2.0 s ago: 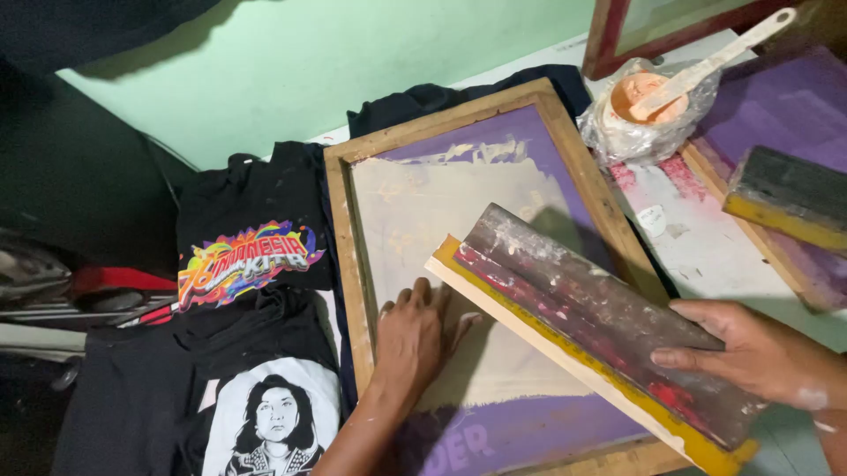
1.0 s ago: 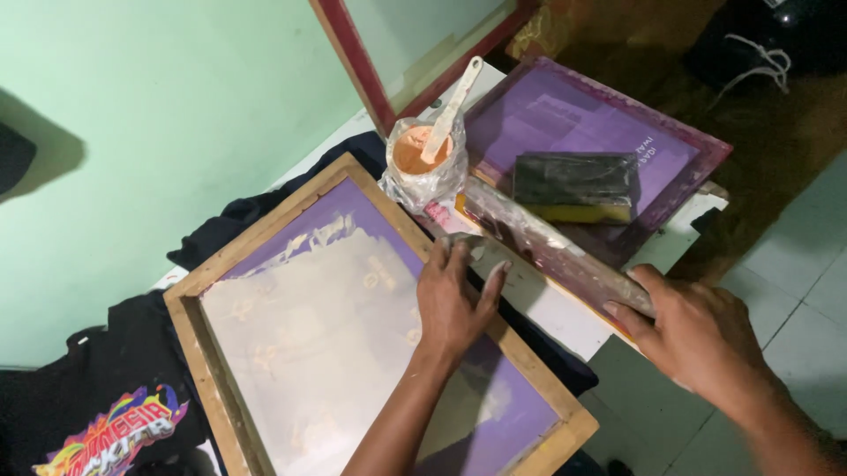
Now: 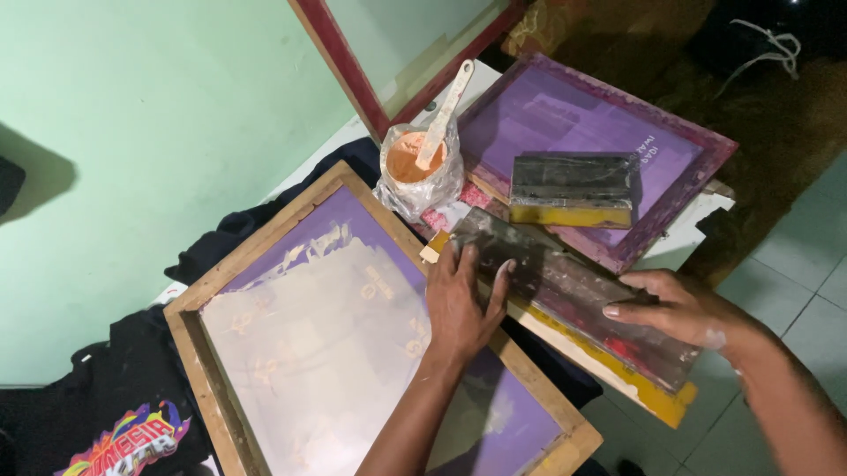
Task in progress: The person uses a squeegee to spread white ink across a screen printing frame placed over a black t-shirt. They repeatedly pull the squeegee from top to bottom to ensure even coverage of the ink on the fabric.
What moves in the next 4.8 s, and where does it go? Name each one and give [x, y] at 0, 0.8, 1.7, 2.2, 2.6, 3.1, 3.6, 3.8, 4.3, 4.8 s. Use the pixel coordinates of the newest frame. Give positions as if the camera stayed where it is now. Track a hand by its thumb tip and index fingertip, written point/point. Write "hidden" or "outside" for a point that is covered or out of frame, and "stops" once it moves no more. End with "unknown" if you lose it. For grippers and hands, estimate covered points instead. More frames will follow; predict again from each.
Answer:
long squeegee with yellow blade: [562, 307] [562, 297] [515, 277] stops
short dark squeegee with yellow blade: [573, 189] [573, 189] [583, 200] [449, 286] [386, 299] [353, 312] [283, 324] [299, 339] [370, 433] [260, 306]
left hand: [509, 264]/[478, 260] [530, 246]/[511, 217] [458, 297]/[449, 269] [342, 374]/[323, 347] [358, 412]/[344, 372] [379, 438]/[360, 425] [274, 352]/[259, 322] [286, 357]/[287, 345] [358, 463]/[348, 422] [230, 331]/[245, 314]
right hand: [611, 313]/[623, 277] [618, 222]/[622, 189] [600, 181]/[592, 161] [473, 270]/[466, 259] [386, 293]/[384, 269] [369, 331]/[365, 302] [307, 323]/[289, 316] [324, 329]/[322, 326] [420, 396]/[389, 404] [299, 299]/[288, 293]

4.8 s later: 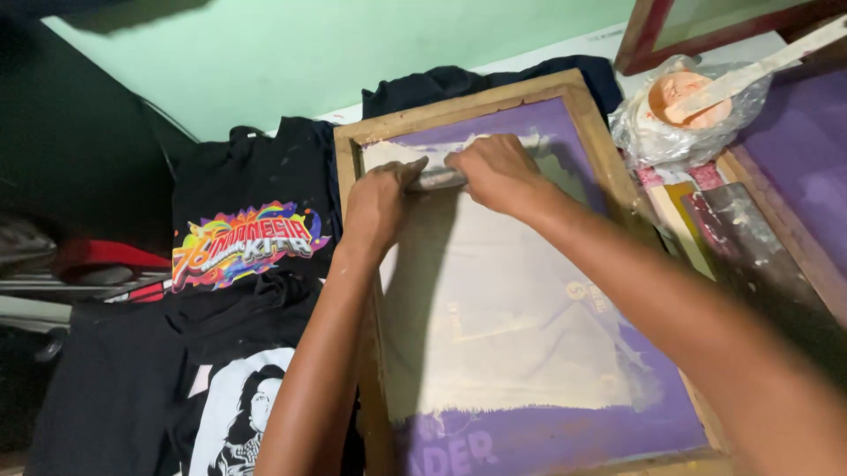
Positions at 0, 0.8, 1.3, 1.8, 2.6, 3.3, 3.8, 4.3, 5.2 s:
short dark squeegee with yellow blade: [435, 173] [466, 296] [417, 198] [488, 350] [520, 239] [524, 169] [546, 234] [562, 335] [486, 296]
left hand: [410, 181]/[424, 172] [441, 319]/[438, 305] [391, 197]/[410, 190] [473, 369]/[478, 331] [496, 246]/[499, 239] [497, 181]/[494, 182] [520, 241]/[524, 237] [521, 353]/[553, 313] [457, 309]/[467, 298]
right hand: [469, 187]/[459, 175] [509, 297]/[495, 292] [449, 207]/[448, 200] [543, 361]/[507, 340] [545, 255]/[544, 249] [551, 199]/[545, 180] [577, 259]/[571, 249] [615, 350]/[575, 330] [522, 298]/[508, 293]

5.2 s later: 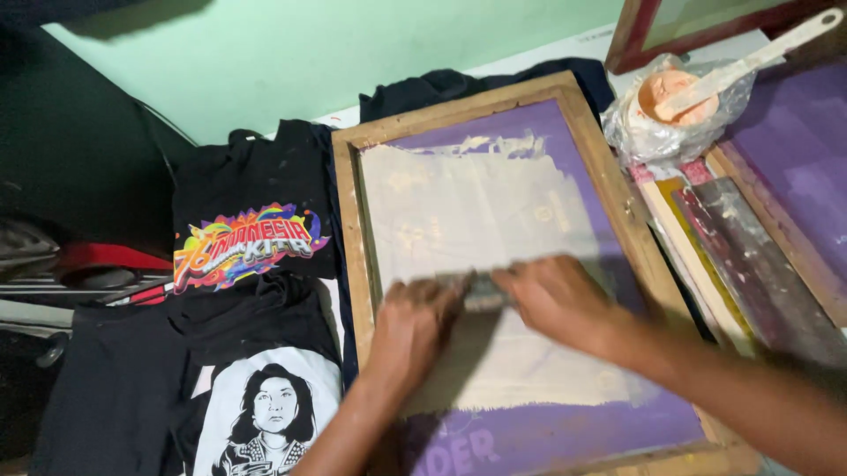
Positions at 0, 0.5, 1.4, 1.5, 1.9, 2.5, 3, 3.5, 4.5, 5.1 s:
short dark squeegee with yellow blade: [482, 291] [463, 265] [444, 311] [458, 342] [440, 276] [399, 220] [465, 389] [467, 157] [497, 247] [431, 203]
left hand: [453, 303]/[463, 293] [435, 282]/[437, 273] [419, 326]/[423, 324] [429, 376]/[446, 329] [413, 292]/[411, 288] [377, 237]/[384, 226] [428, 408]/[449, 366] [435, 165]/[446, 158] [459, 261]/[461, 264] [394, 206]/[404, 207]
right hand: [517, 292]/[503, 288] [506, 277]/[493, 262] [478, 308]/[469, 307] [507, 350]/[474, 335] [477, 281]/[475, 278] [415, 208]/[426, 220] [518, 389]/[486, 380] [489, 169]/[486, 157] [535, 266]/[525, 247] [457, 212]/[457, 200]

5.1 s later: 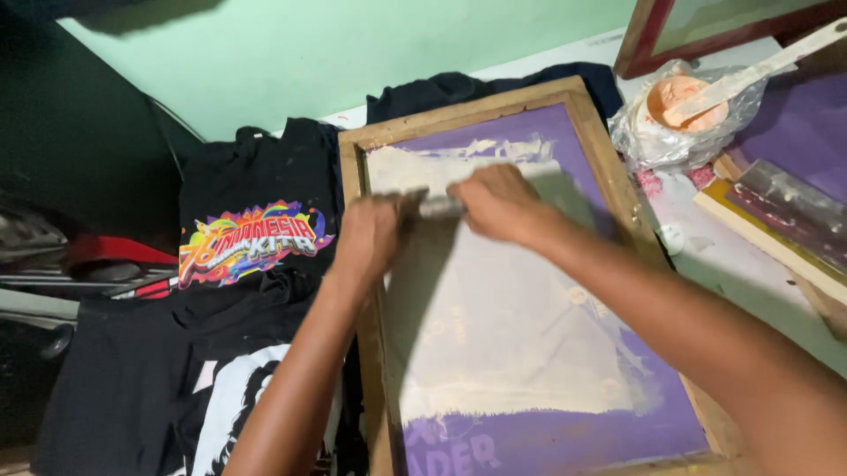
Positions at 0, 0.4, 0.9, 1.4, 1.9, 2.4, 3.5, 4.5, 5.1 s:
short dark squeegee with yellow blade: [438, 208] [466, 338] [423, 212] [403, 200] [438, 361] [493, 173] [544, 275] [525, 371] [420, 157]
left hand: [400, 210]/[411, 211] [422, 364]/[452, 318] [399, 228]/[406, 219] [380, 218]/[391, 194] [402, 389]/[422, 341] [471, 190]/[473, 174] [509, 286]/[510, 287] [499, 384]/[514, 347] [406, 163]/[405, 155]
right hand: [464, 216]/[464, 205] [512, 344]/[485, 325] [456, 229]/[453, 213] [434, 209]/[437, 202] [492, 364]/[460, 348] [519, 189]/[515, 170] [574, 300]/[561, 278] [565, 395]/[544, 366] [446, 167]/[446, 155]

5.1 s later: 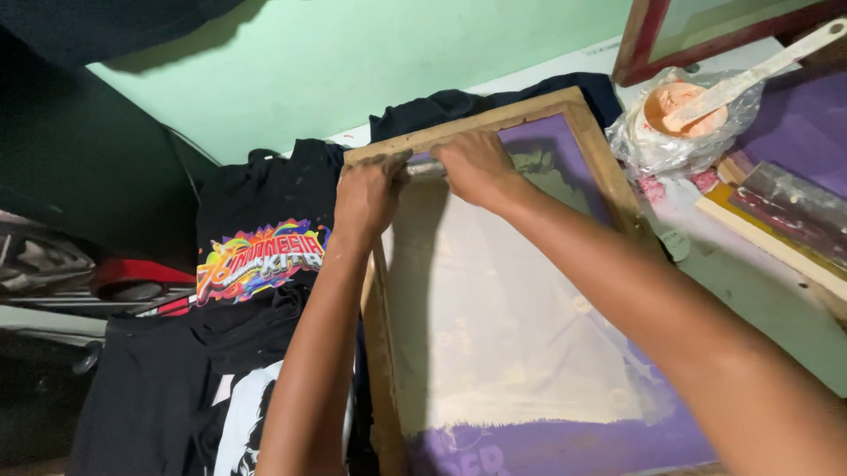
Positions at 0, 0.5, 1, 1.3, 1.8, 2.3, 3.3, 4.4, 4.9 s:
short dark squeegee with yellow blade: [422, 169] [445, 294] [442, 300] [398, 167] [402, 201] [434, 362] [516, 174] [477, 174] [489, 250]
left hand: [408, 177]/[407, 168] [423, 310]/[426, 302] [406, 317]/[418, 298] [373, 176]/[380, 163] [374, 217]/[386, 200] [397, 389]/[418, 345] [490, 181]/[489, 189] [452, 186]/[453, 177] [462, 268]/[458, 265]
right hand: [448, 178]/[447, 167] [479, 295]/[474, 292] [482, 315]/[486, 306] [429, 182]/[434, 168] [433, 211]/[437, 208] [498, 351]/[456, 355] [541, 193]/[545, 181] [502, 192]/[497, 174] [518, 260]/[514, 252]

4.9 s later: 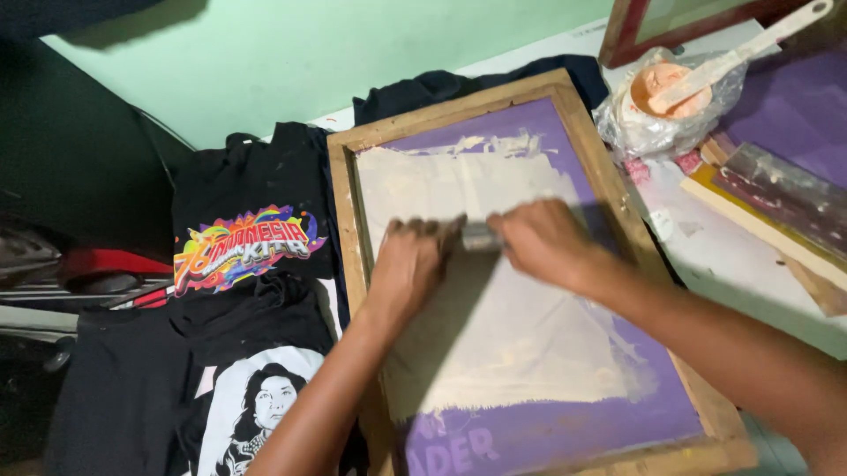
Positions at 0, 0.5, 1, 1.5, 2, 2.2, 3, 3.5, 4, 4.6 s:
short dark squeegee with yellow blade: [478, 235] [500, 352] [432, 190] [418, 173] [434, 225] [434, 226] [423, 207] [452, 304] [439, 287] [441, 276]
left hand: [452, 253]/[447, 251] [474, 369]/[487, 329] [410, 202]/[414, 188] [397, 184]/[402, 172] [407, 236]/[419, 226] [404, 240]/[418, 226] [396, 222]/[406, 214] [417, 330]/[435, 288] [423, 299]/[423, 249] [421, 286]/[421, 241]
right hand: [507, 246]/[503, 237] [546, 369]/[520, 341] [463, 203]/[453, 183] [451, 186]/[439, 169] [469, 235]/[456, 221] [470, 237]/[460, 225] [456, 217]/[449, 206] [504, 310]/[476, 300] [482, 296]/[481, 285] [478, 287]/[474, 274]

